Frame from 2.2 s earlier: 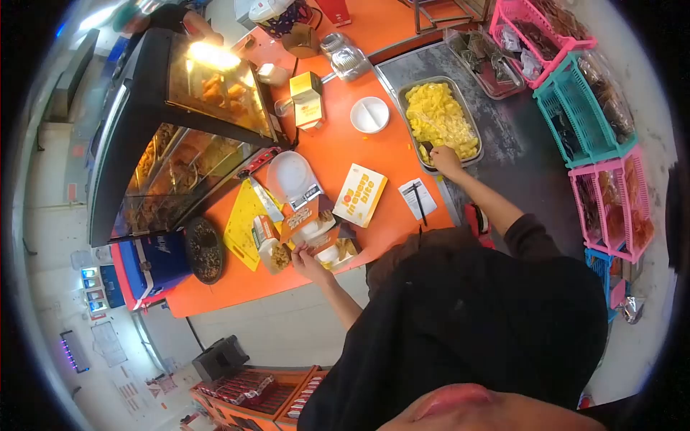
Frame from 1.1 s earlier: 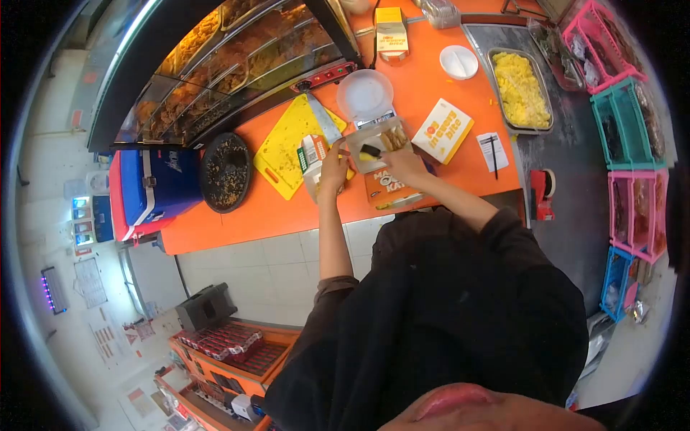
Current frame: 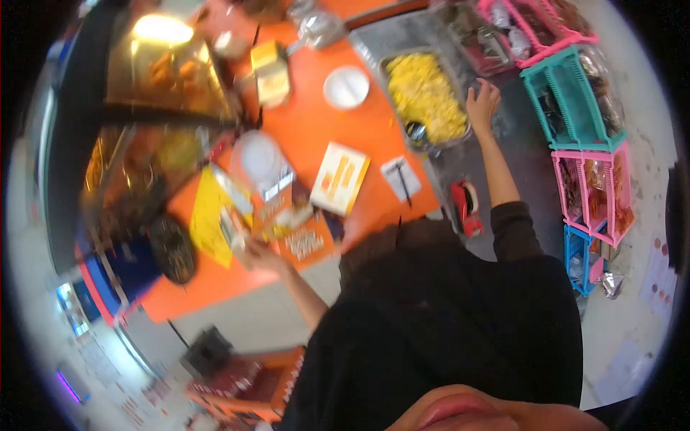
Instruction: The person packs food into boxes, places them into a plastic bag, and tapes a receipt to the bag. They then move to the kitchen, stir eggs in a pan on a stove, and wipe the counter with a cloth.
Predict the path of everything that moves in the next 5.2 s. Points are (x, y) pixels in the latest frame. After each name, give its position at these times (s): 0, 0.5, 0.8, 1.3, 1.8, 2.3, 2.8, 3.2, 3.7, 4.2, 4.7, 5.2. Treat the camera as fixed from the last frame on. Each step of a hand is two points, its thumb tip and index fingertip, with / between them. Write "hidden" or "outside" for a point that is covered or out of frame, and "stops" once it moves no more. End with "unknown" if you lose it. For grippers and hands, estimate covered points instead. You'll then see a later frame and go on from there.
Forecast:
orange Mang Katsu box: (284, 214) (285, 204) (288, 194) (288, 206) (285, 216) stops
clear packet of green seaweed: hidden hidden (472, 31) (480, 49) (378, 195) (321, 296) hidden hidden hidden hidden hidden hidden
small clear packet of brown condiment: hidden hidden hidden hidden hidden hidden hidden (620, 127) (619, 111) (342, 234) (316, 291) hidden
left hand: (249, 239)/(249, 234) (264, 197)/(272, 202) (280, 169)/(281, 173) (280, 187)/(284, 189) (348, 181)/(355, 172) (319, 293)/(319, 286) (306, 241)/(308, 236) (304, 242)/(303, 235) (302, 251)/(303, 245) (354, 237)/(336, 219) (308, 281)/(308, 283) (288, 279)/(290, 273)
right hand: (470, 88)/(479, 78) (488, 45)/(493, 44) (464, 25)/(464, 27) (484, 42)/(483, 44) (394, 198)/(398, 196) (282, 229)/(289, 223) (447, 205)/(438, 208) (607, 126)/(614, 121) (624, 119)/(625, 112) (366, 217)/(365, 212) (278, 268)/(279, 258) (293, 241)/(286, 230)

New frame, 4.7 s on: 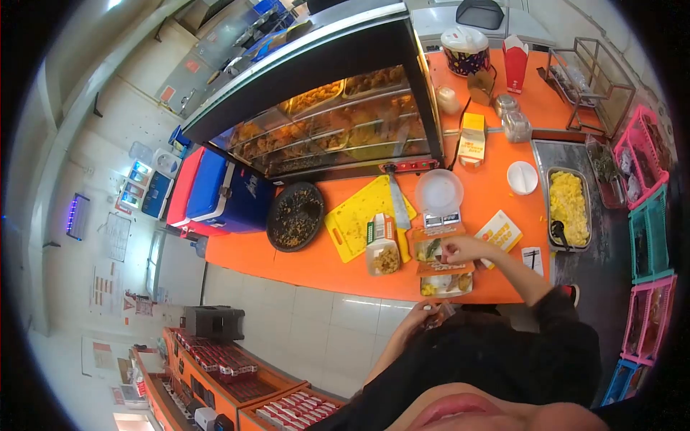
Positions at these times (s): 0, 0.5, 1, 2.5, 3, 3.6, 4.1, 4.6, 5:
orange Mang Katsu box: (446, 281) (443, 279) (448, 275) (460, 286) (486, 305) (576, 318) (594, 352) (587, 355) (587, 355)
left hand: (434, 304)/(434, 305) (413, 295)/(415, 293) (422, 266)/(423, 275) (449, 301)/(460, 279) (477, 322)/(488, 296) (566, 336)/(587, 316) (585, 366)/(609, 353) (594, 351)/(612, 336) (441, 299)/(440, 291)
right hand: (448, 262)/(453, 256) (458, 255)/(458, 245) (473, 268)/(476, 265) (496, 306)/(505, 288) (568, 325)/(563, 324) (569, 338)/(559, 344) (582, 370)/(585, 365) (570, 327)/(567, 321) (564, 335)/(559, 332)

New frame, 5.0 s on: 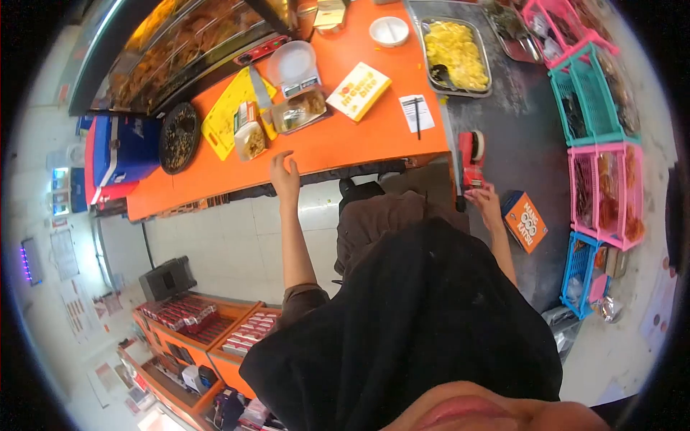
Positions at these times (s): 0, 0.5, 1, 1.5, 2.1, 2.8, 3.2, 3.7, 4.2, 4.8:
orange Mang Katsu box: (299, 110) (299, 110) (298, 114) (292, 115) (294, 116) (310, 104) (436, 128) (537, 234) stops
left hand: (294, 158)/(291, 150) (255, 110)/(261, 116) (269, 112)/(273, 116) (271, 115)/(268, 101) (288, 137)/(291, 107) (299, 119)/(295, 90) (426, 149)/(448, 111) (529, 243)/(553, 239) (312, 134)/(308, 127) (228, 137)/(233, 139)
right hand: (476, 188)/(469, 185) (345, 88)/(351, 80) (305, 96)/(329, 79) (302, 107)/(308, 82) (292, 129)/(285, 103) (315, 118)/(320, 122) (439, 157)/(459, 140) (495, 210)/(501, 198) (484, 176)/(477, 175) (372, 151)/(375, 140)

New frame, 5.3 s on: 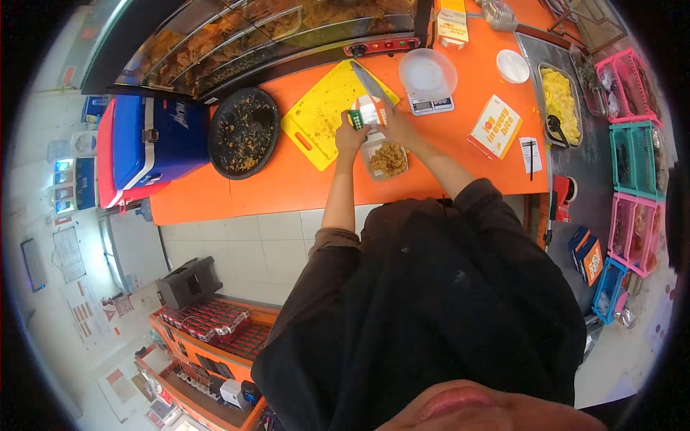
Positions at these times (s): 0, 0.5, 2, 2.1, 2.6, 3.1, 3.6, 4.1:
small white food box with green and orange sides: (378, 140) (384, 161) (401, 176) (402, 177) (398, 178) (453, 167) (559, 252) (579, 313)
left hand: (369, 126)/(352, 119) (370, 177)/(372, 159) (398, 178)/(395, 167) (398, 180)/(395, 169) (399, 175)/(387, 169) (454, 163)/(448, 142) (552, 266)/(570, 265) (593, 310)/(594, 303)
right hand: (379, 126)/(385, 95) (407, 161)/(389, 151) (424, 178)/(434, 136) (423, 170)/(432, 136) (426, 161)/(428, 136) (490, 145)/(501, 131) (579, 273)/(578, 255) (549, 319)/(545, 305)

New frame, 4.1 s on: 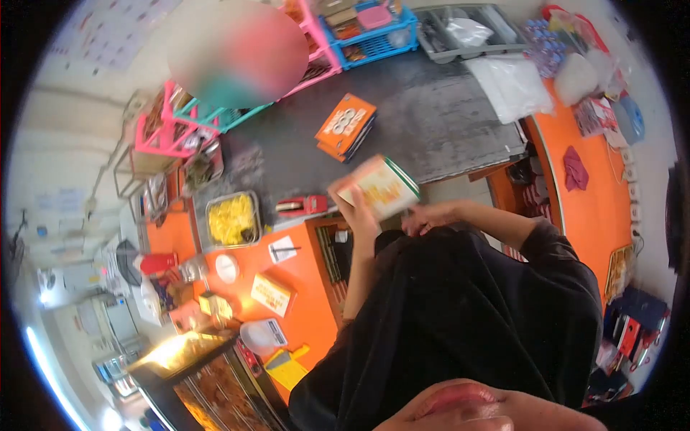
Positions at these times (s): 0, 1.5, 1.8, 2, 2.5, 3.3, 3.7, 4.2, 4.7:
small white food box with green and orange sides: (377, 190) (336, 121) stops
clear plastic bag: hidden (588, 65) (559, 35) (555, 61) (493, 157) (443, 347) (438, 322) (451, 313) (447, 322)
left hand: (353, 187)/(348, 182) (539, 122)/(538, 119) (567, 61)/(565, 49) (529, 63)/(525, 47) (476, 195)/(473, 193) (450, 355)/(446, 357) (432, 358)/(430, 361) (448, 349)/(449, 352) (463, 319)/(440, 327)
right hand: (410, 221)/(399, 221) (583, 55)/(566, 35) (584, 39)/(575, 27) (582, 68)/(574, 51) (507, 117)/(502, 110) (460, 326)/(452, 332) (440, 271)/(431, 273) (446, 272)/(440, 272) (454, 302)/(444, 302)

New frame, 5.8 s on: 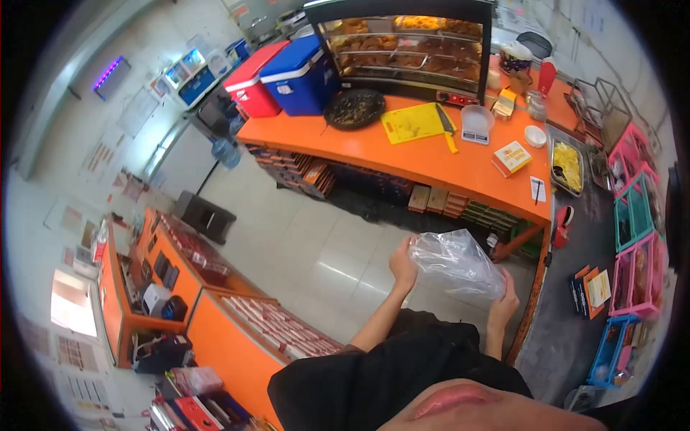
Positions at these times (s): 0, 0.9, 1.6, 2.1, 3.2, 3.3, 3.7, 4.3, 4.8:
orange Mang Katsu box: (578, 292) (578, 292) (578, 292) (578, 292) (571, 295) (574, 295) (561, 323) (554, 336) (563, 337)
orange Mang Katsu box: (590, 293) (590, 293) (590, 293) (590, 293) (586, 292) (590, 292) (581, 318) (567, 339) (576, 338)
small white food box with green and orange sides: (598, 289) (598, 289) (598, 289) (598, 289) (595, 287) (598, 287) (589, 318) (573, 339) (584, 338)
clear plastic bag: (457, 264) (524, 308) (591, 367) (594, 339) (625, 299) (625, 299) (625, 299) (595, 303) (592, 301)
left hand: (414, 252)/(414, 238) (444, 291)/(454, 279) (551, 334)/(572, 329) (550, 317)/(557, 313) (595, 269)/(590, 271) (601, 270)/(597, 272) (598, 294)/(586, 288) (575, 310)/(570, 310) (572, 308)/(575, 307)
right hand: (495, 288)/(509, 269) (523, 351)/(520, 339) (551, 350)/(561, 344) (549, 338)/(554, 334) (605, 298)/(596, 301) (606, 301)/(597, 304) (594, 335)/(588, 334) (575, 357)/(569, 354) (583, 354)/(579, 349)

